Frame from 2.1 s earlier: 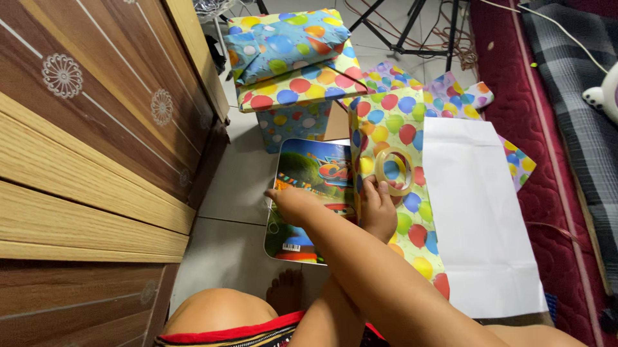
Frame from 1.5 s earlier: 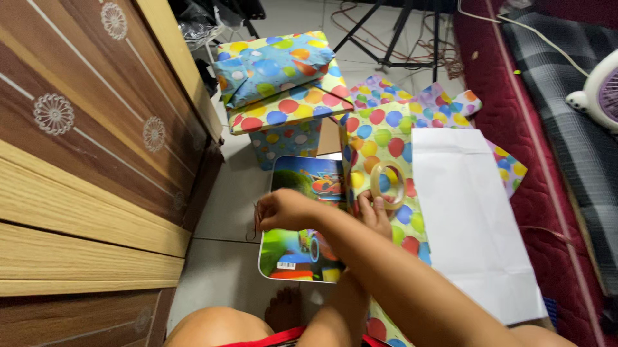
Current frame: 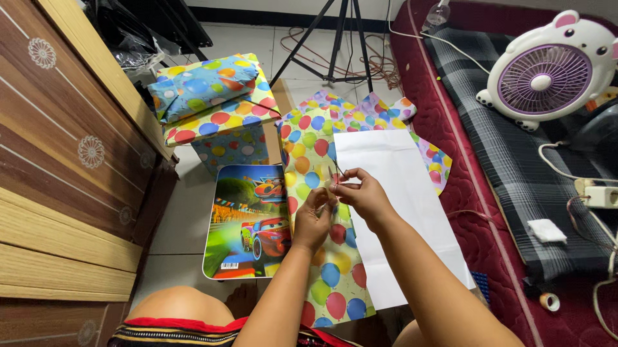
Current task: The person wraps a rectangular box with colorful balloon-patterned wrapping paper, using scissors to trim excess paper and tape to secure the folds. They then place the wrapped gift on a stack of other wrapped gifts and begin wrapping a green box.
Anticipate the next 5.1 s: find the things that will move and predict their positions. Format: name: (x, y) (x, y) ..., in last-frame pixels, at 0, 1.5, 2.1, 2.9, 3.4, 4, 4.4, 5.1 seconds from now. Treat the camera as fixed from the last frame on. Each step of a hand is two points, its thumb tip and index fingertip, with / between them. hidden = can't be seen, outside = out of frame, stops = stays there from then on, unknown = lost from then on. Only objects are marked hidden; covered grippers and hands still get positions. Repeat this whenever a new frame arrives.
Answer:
small black scissors: (338, 172) (321, 180) (330, 191) (342, 205) (367, 199) (330, 178) (335, 172) (369, 172)
roll of clear tape: (330, 196) hidden (342, 223) (347, 225) (366, 226) stops
left hand: (335, 200)/(331, 192) (318, 189)/(318, 190) (314, 192)/(314, 189) (322, 195)/(321, 191) (319, 193)/(317, 188) (328, 196)/(326, 188) (329, 201)/(312, 176) (331, 202)/(322, 179)
right hand: (334, 187)/(341, 179) (323, 194)/(334, 182) (333, 209)/(346, 196) (356, 214)/(361, 208) (368, 218)/(381, 199) (329, 193)/(339, 178) (336, 188)/(347, 173) (352, 183)/(368, 184)

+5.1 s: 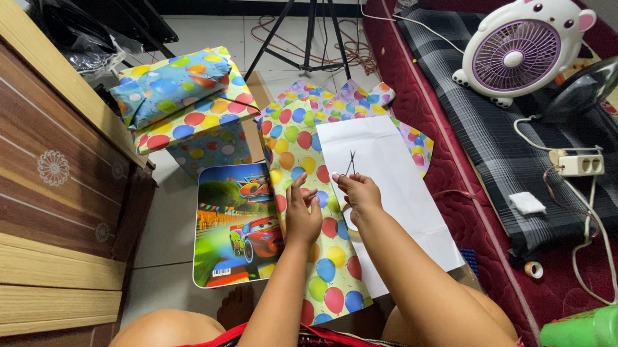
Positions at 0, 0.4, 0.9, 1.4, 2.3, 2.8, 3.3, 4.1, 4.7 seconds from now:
small black scissors: (351, 164) (352, 168) (351, 172) (345, 175) (352, 173) (351, 176) (350, 177) (341, 182) (367, 201)
left hand: (315, 197)/(305, 175) (314, 198)/(304, 175) (315, 199)/(305, 176) (315, 199)/(305, 176) (315, 199)/(305, 176) (304, 195)/(299, 180) (304, 203)/(274, 191) (306, 209)/(265, 194) (327, 225)/(296, 196)
right hand: (335, 176)/(351, 175) (333, 179)/(349, 179) (333, 181)/(346, 183) (331, 188)/(349, 184) (334, 183)/(352, 185) (333, 184)/(347, 187) (333, 184)/(345, 186) (331, 192)/(348, 191) (367, 217)/(382, 203)

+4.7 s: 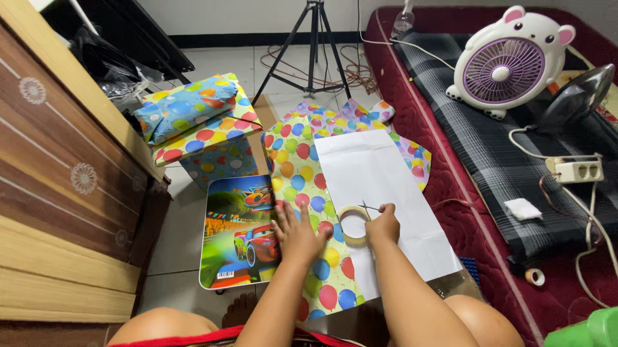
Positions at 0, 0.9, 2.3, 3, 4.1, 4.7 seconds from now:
small black scissors: (370, 208) (340, 185) (317, 200) (309, 211) hidden hidden
roll of clear tape: (353, 225) (249, 226) (225, 249) stops
long box in yellow-green balloon paper: (309, 217) (315, 213) (309, 220) (305, 215) (296, 190) (295, 194)
left hand: (330, 229)/(301, 202) (253, 218)/(250, 220) (296, 189)/(272, 173) (282, 164)/(284, 175) (259, 167)/(262, 163) (267, 167)/(260, 161)
right hand: (370, 224)/(384, 210) (345, 201)/(353, 196) (321, 210)/(327, 207) (319, 216)/(320, 210) (302, 147)/(288, 152) (305, 142)/(293, 145)

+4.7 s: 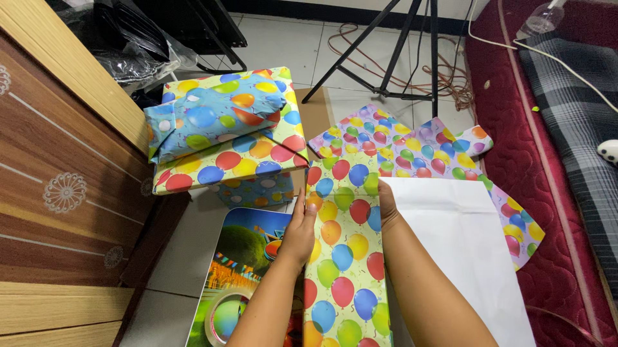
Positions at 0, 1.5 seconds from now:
long box in yellow-green balloon paper: (345, 260) (367, 323)
left hand: (313, 205)/(304, 188) (406, 305)/(376, 266)
right hand: (368, 173)/(351, 172) (595, 341)/outside

